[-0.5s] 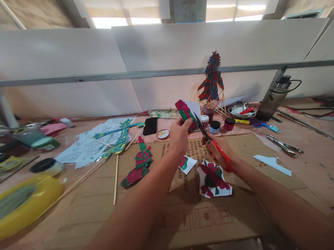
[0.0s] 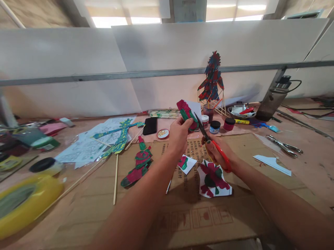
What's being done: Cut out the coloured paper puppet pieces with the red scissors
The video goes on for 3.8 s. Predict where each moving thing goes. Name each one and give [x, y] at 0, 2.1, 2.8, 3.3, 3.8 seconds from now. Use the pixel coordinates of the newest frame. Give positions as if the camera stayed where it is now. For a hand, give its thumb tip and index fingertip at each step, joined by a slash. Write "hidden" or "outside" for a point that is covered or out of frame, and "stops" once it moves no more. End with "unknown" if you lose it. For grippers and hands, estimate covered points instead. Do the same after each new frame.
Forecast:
magenta and green paper puppet piece: [187, 114] [189, 115] [189, 119] stops

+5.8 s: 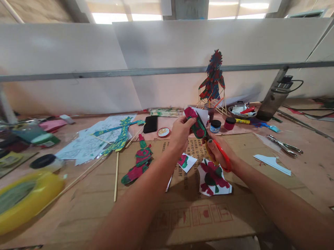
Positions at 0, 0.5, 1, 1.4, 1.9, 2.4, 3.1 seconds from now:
right hand: [205, 140]/[201, 143] [206, 139]/[205, 145] [208, 140]/[206, 146] [208, 139]/[206, 144] [208, 140]/[207, 146] stops

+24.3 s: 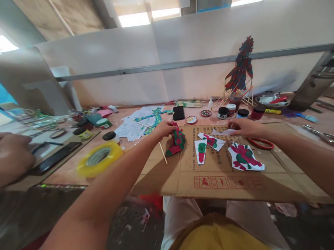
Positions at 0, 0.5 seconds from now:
white paper offcut: [225, 133] [330, 177]
left hand: [180, 130]/[175, 129] [188, 124]/[184, 122]

